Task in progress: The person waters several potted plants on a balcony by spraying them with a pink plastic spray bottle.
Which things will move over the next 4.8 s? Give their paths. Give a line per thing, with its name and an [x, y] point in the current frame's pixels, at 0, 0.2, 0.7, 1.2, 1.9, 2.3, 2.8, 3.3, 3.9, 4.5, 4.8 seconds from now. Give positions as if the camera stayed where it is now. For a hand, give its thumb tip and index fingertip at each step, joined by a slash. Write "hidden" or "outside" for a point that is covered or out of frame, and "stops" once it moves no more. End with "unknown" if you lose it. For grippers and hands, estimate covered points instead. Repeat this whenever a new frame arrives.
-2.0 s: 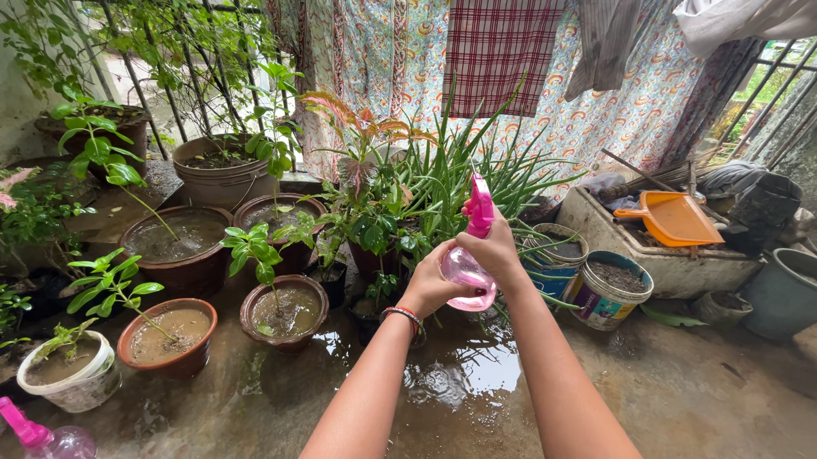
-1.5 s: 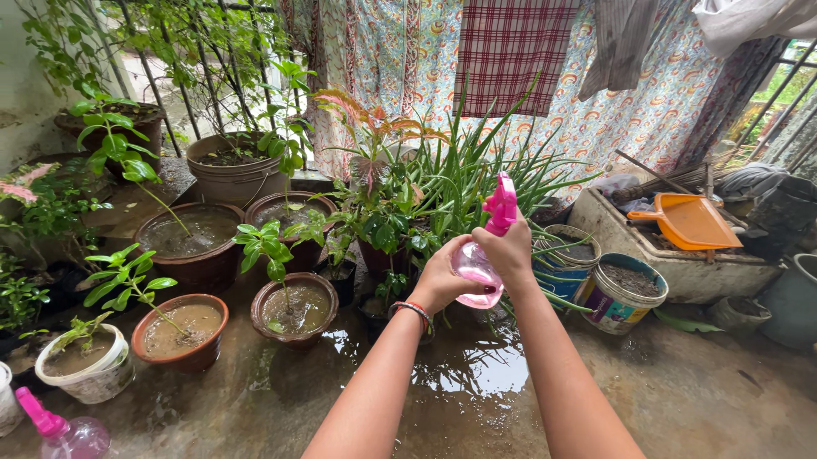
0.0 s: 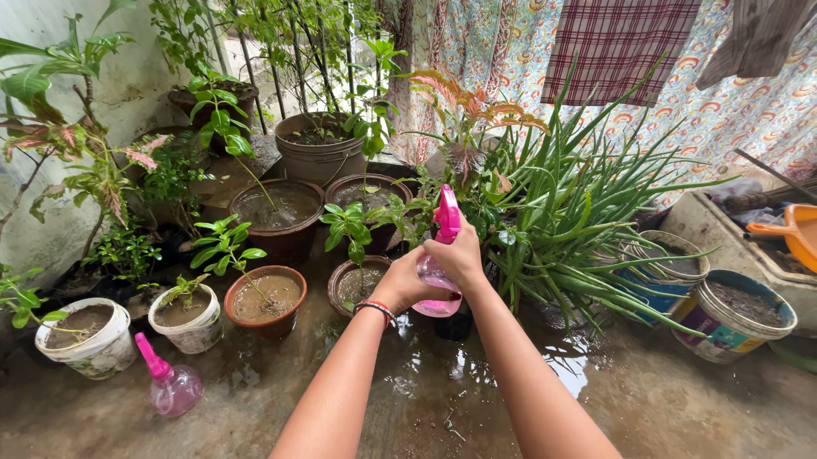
pink plastic spray bottle: [438, 269] [440, 269] [443, 268] [443, 265] [448, 270] [447, 272] [434, 289] [426, 297] [428, 296] [439, 271] [421, 253]
left hand: [452, 301]/[441, 257] [455, 298]/[443, 258] [459, 296]/[448, 255] [460, 294]/[440, 249] [462, 299]/[449, 256] [463, 300]/[451, 257] [444, 315]/[442, 276] [436, 321]/[438, 298] [434, 317]/[430, 289] [446, 294]/[440, 257] [432, 282]/[422, 238]
right hand: [428, 241]/[437, 213] [430, 240]/[439, 213] [432, 234]/[445, 219] [437, 231]/[446, 212] [440, 238]/[452, 219] [440, 239]/[450, 221] [423, 257]/[432, 238] [414, 272]/[421, 256] [415, 270]/[425, 252] [432, 241]/[443, 222] [414, 221]/[423, 201]

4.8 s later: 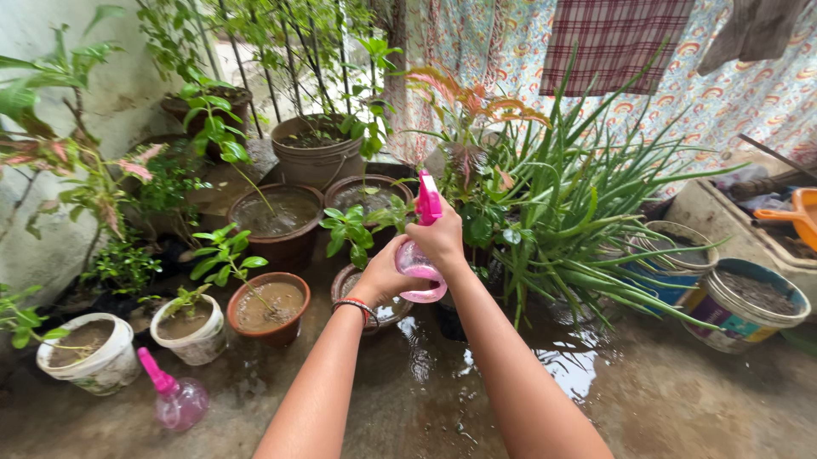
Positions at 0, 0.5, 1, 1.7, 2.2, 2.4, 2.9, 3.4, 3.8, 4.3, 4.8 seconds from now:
pink plastic spray bottle: [419, 256] [386, 245] [378, 226] [376, 211] [356, 214] [328, 224] [269, 220] [227, 219] [173, 213] [125, 238] [86, 308]
left hand: [431, 286]/[419, 240] [393, 272]/[380, 225] [382, 252]/[370, 203] [380, 236]/[364, 187] [361, 243]/[348, 191] [331, 248]/[321, 189] [253, 264]/[255, 217] [217, 257]/[211, 215] [168, 252]/[157, 208] [157, 275]/[152, 223] [120, 338]/[97, 286]
right hand: [410, 223]/[418, 202] [375, 209]/[384, 182] [369, 184]/[381, 158] [371, 162]/[384, 142] [345, 172]/[358, 141] [312, 186]/[326, 162] [247, 179]/[252, 152] [194, 178]/[197, 155] [136, 172]/[135, 135] [81, 195]/[74, 160] [41, 271]/[38, 244]

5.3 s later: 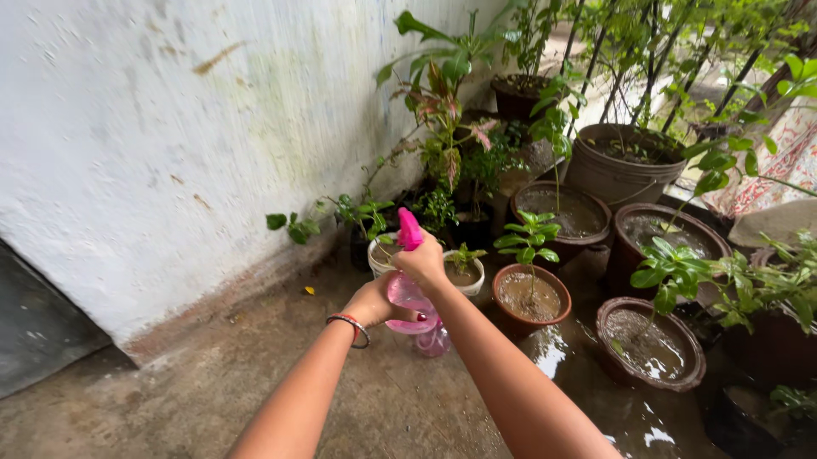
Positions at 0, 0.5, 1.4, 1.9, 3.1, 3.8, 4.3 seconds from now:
pink plastic spray bottle: [410, 289] [402, 310] [404, 302] [403, 299] [412, 293] [400, 292] [405, 276]
left hand: [417, 321]/[409, 276] [410, 337]/[402, 296] [410, 327]/[404, 289] [409, 325]/[402, 285] [416, 314]/[415, 286] [406, 311]/[404, 281] [411, 296]/[412, 263]
right hand: [397, 257]/[400, 237] [391, 283]/[397, 272] [393, 271]/[398, 258] [391, 268]/[395, 252] [398, 266]/[399, 250] [387, 264]/[387, 248] [398, 244]/[401, 227]

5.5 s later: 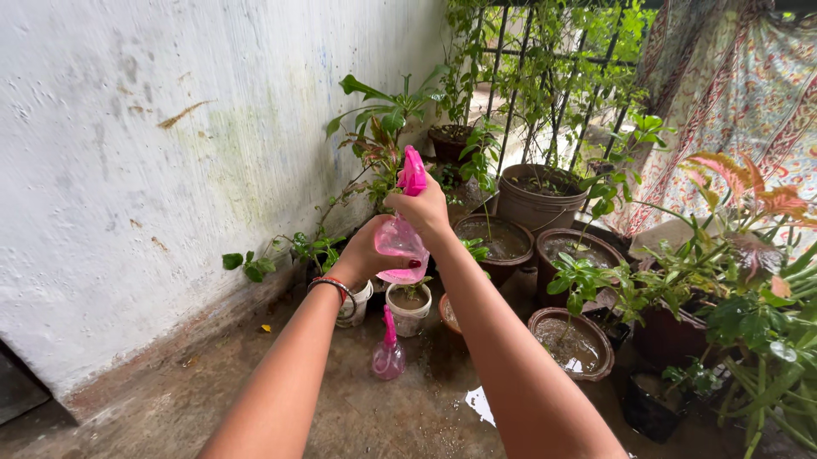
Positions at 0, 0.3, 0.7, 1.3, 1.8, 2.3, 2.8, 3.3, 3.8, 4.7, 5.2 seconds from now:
pink plastic spray bottle: [402, 235] [408, 227] [405, 230] [405, 229] [415, 221] [423, 215] [423, 223] [412, 255] [414, 301] [446, 335] [446, 340]
left hand: [414, 261]/[402, 223] [419, 251]/[409, 209] [418, 254]/[411, 214] [414, 252]/[407, 211] [423, 245]/[413, 201] [434, 240]/[421, 194] [434, 247]/[422, 206] [423, 278]/[417, 243] [424, 318]/[415, 286] [445, 354]/[439, 328] [442, 358]/[439, 332]
right hand: [388, 199]/[400, 182] [392, 200]/[407, 183] [395, 201]/[407, 186] [396, 198]/[403, 179] [408, 190]/[417, 169] [418, 181]/[429, 161] [417, 192]/[427, 171] [406, 228]/[415, 210] [406, 274]/[415, 257] [433, 311]/[439, 297] [432, 316]/[435, 300]

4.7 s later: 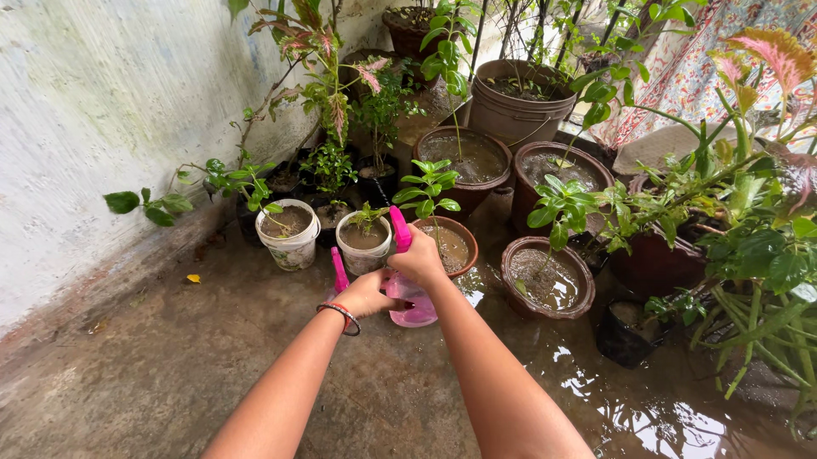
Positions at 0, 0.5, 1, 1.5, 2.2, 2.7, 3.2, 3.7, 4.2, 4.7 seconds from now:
pink plastic spray bottle: [408, 284] [408, 289] [387, 272] [376, 252] [377, 212] [402, 203] [447, 249] [473, 289] [492, 300] [479, 288]
left hand: [408, 309]/[400, 275] [404, 313]/[401, 279] [390, 295]/[383, 259] [382, 275]/[374, 243] [383, 241]/[374, 193] [404, 237]/[393, 188] [453, 281]/[455, 238] [469, 317]/[470, 272] [481, 321]/[469, 284] [481, 314]/[475, 277]
right hand: [392, 258]/[399, 238] [391, 264]/[395, 242] [370, 247]/[377, 223] [359, 230]/[366, 198] [361, 180]/[371, 147] [390, 164]/[401, 131] [435, 215]/[445, 190] [457, 255]/[462, 238] [475, 270]/[479, 250] [461, 256]/[464, 232]

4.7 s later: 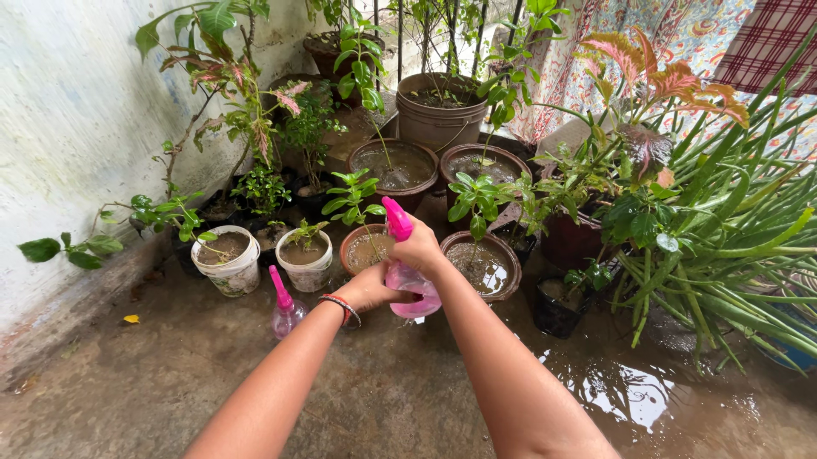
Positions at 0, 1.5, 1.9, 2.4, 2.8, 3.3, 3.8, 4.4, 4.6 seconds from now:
pink plastic spray bottle: [410, 275] [364, 188] [384, 185] [349, 174] [354, 197] [444, 238] [477, 293] [508, 313] [515, 316]
left hand: [413, 299]/[408, 267] [383, 217]/[370, 174] [400, 215]/[383, 168] [366, 203]/[344, 147] [368, 217]/[353, 174] [451, 270]/[451, 222] [478, 327]/[478, 285] [503, 344]/[503, 301] [511, 349]/[510, 301]
right hand: [389, 248]/[390, 227] [342, 152]/[342, 113] [349, 158]/[355, 95] [326, 139]/[330, 89] [332, 166]/[342, 119] [429, 207]/[441, 170] [463, 264]/[474, 237] [493, 284]/[502, 261] [500, 289]/[507, 262]

